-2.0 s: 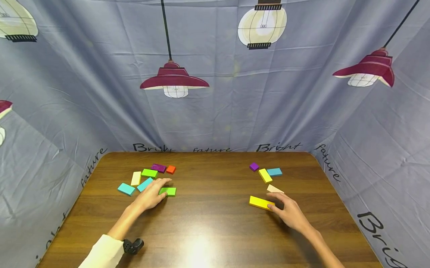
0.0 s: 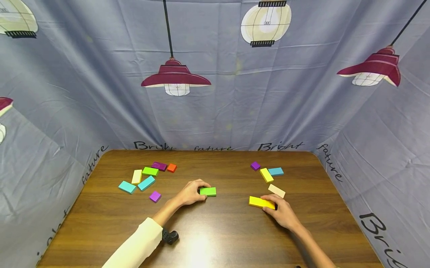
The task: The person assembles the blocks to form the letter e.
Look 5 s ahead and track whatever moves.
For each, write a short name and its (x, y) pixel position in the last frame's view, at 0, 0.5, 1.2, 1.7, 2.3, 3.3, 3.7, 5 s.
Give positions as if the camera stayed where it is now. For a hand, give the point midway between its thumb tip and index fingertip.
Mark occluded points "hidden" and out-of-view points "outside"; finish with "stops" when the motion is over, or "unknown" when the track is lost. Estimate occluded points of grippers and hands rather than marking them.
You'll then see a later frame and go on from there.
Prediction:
long yellow block: (262, 203) (253, 202) (238, 197) (230, 194) stops
left hand: (212, 193) (212, 194) (212, 193) (212, 194) (213, 194) (212, 192) (212, 193) (218, 200)
right hand: (266, 204) (258, 202) (243, 198) (234, 194) stops

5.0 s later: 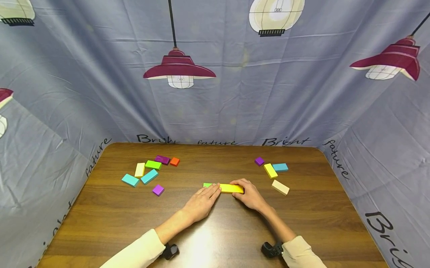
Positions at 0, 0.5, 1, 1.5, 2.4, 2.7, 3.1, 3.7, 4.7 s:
cream rectangular block: (281, 188) (281, 188) (281, 187) (273, 184) (244, 177) (242, 177) stops
right hand: (235, 190) (256, 184) (290, 191) (283, 187) (252, 179) (250, 181) (250, 182) (250, 183) (255, 179)

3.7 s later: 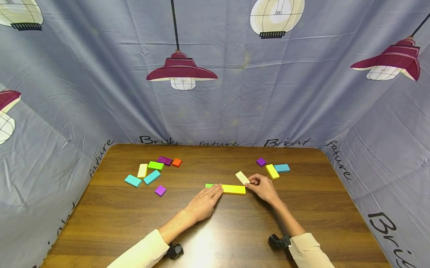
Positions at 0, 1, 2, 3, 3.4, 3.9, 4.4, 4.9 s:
short yellow block: (272, 171) (272, 171) (273, 170) (237, 163) (231, 166) stops
right hand: (252, 184) (257, 180) (281, 174) (246, 167) (240, 168) (238, 170) stops

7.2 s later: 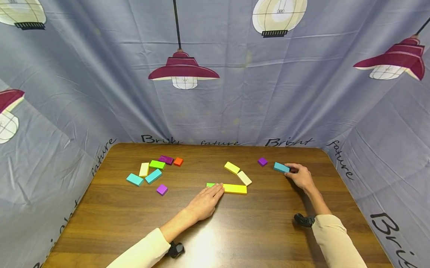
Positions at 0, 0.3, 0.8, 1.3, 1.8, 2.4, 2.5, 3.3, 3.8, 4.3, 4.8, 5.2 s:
blue rectangular block: (282, 167) (281, 165) (263, 157) (239, 155) (226, 157) (220, 161) stops
right hand: (291, 170) (289, 167) (272, 159) (247, 157) (234, 158) (227, 161) stops

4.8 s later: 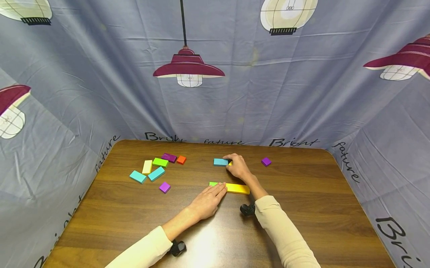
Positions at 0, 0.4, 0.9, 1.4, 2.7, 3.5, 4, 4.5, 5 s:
turquoise rectangular block: (156, 173) (156, 173) (156, 173) (156, 173) (156, 173) (156, 173) (156, 173) (159, 173) (179, 170)
right hand: (229, 162) (229, 161) (236, 160) (246, 170) (248, 180) unknown

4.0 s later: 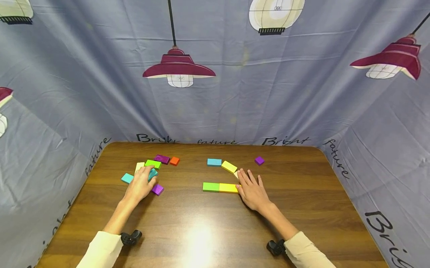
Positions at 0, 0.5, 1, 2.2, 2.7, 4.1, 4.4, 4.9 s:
turquoise rectangular block: (152, 175) (151, 175) (172, 171) (198, 164) stops
left hand: (158, 173) (153, 176) (175, 171) (202, 165) (204, 165) (161, 160) (156, 163) (156, 165)

